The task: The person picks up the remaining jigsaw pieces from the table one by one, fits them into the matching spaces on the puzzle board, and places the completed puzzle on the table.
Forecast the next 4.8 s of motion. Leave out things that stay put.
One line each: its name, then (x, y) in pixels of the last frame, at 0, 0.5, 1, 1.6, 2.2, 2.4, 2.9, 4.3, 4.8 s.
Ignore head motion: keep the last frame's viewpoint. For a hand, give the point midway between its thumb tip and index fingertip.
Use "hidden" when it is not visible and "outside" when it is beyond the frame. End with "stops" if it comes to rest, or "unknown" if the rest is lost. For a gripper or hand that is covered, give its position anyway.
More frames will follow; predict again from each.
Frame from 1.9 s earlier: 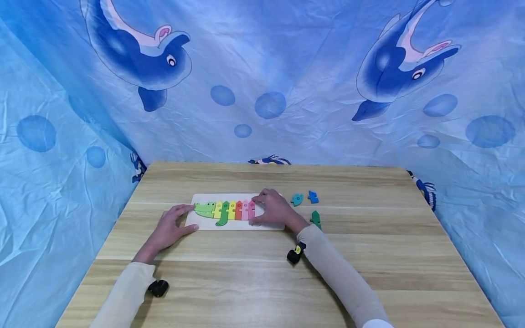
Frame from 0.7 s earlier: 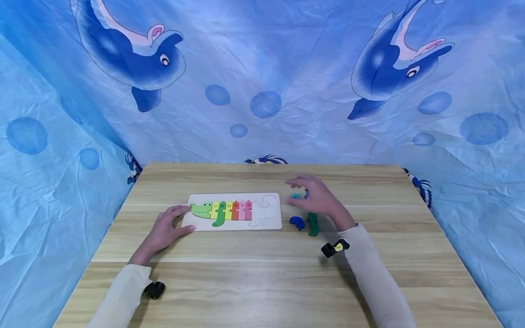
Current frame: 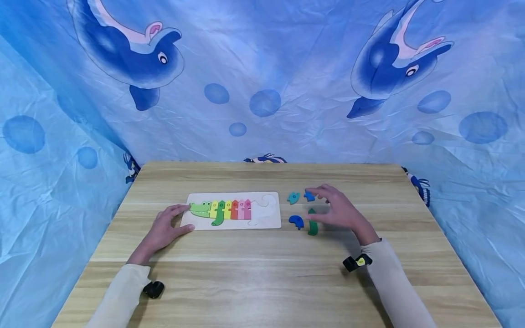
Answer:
dark green leg puzzle piece: (313, 222) (313, 222) (313, 222) (313, 223) (312, 222) (313, 223) (316, 222) (291, 206) (280, 202)
right hand: (302, 205) (308, 216) (308, 222) (307, 224) (306, 223) (306, 224) (309, 223) (285, 206) (274, 204)

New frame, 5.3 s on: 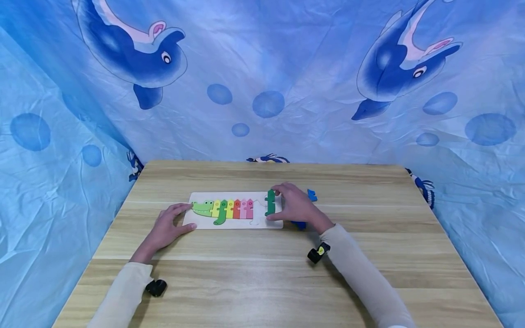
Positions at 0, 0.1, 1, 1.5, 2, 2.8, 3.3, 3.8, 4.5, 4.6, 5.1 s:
dark green leg puzzle piece: (271, 202) (269, 203) (258, 209) stops
right hand: (264, 205) (262, 206) (251, 212) (250, 212) (249, 213) (249, 213) (257, 202) (276, 189) (301, 185) (303, 186) (307, 192)

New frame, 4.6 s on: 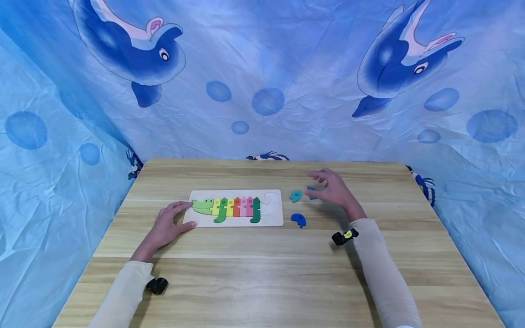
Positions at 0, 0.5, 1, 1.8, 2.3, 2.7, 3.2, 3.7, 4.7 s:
small bright blue puzzle piece: (312, 192) (312, 192) (312, 192) (313, 193) (311, 189) (301, 189) (285, 196) (273, 202) (264, 207)
right hand: (304, 184) (307, 190) (307, 194) (309, 196) (306, 193) (296, 193) (279, 199) (268, 206) (259, 210)

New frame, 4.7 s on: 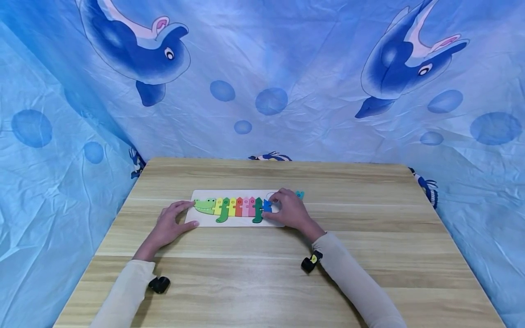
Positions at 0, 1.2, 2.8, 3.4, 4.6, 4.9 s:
right hand: (261, 210) (259, 212) (292, 188) (293, 193) (292, 199) (292, 199)

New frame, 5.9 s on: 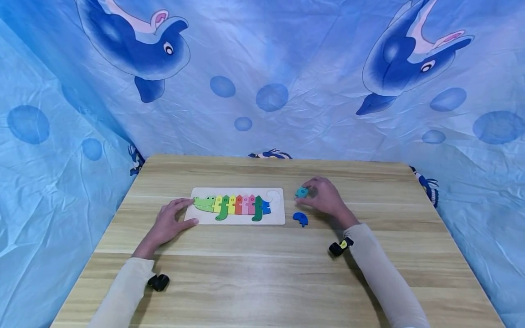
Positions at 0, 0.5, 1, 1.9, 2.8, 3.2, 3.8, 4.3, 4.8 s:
teal puzzle piece: (302, 192) (293, 190) (280, 194) (275, 203) stops
right hand: (295, 195) (286, 193) (273, 197) (269, 206) (267, 208) (267, 209) (270, 204) (286, 209) (299, 217)

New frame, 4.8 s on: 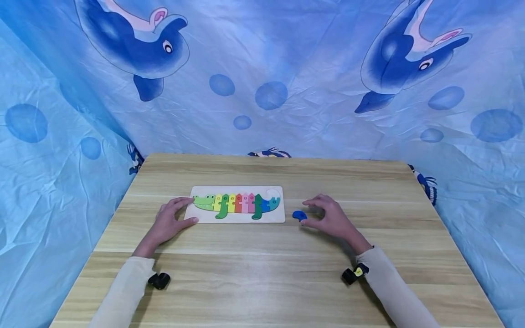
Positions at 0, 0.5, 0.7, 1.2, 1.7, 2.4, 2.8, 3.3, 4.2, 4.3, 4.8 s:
dark blue curved tail puzzle piece: (299, 215) (299, 215) (299, 215) (300, 214) (300, 213) (301, 203) (296, 191) (288, 183) (275, 183) (275, 184) (274, 189)
right hand: (298, 215) (298, 220) (297, 221) (297, 221) (298, 221) (297, 210) (293, 199) (285, 190) (272, 189) (271, 190) (270, 193)

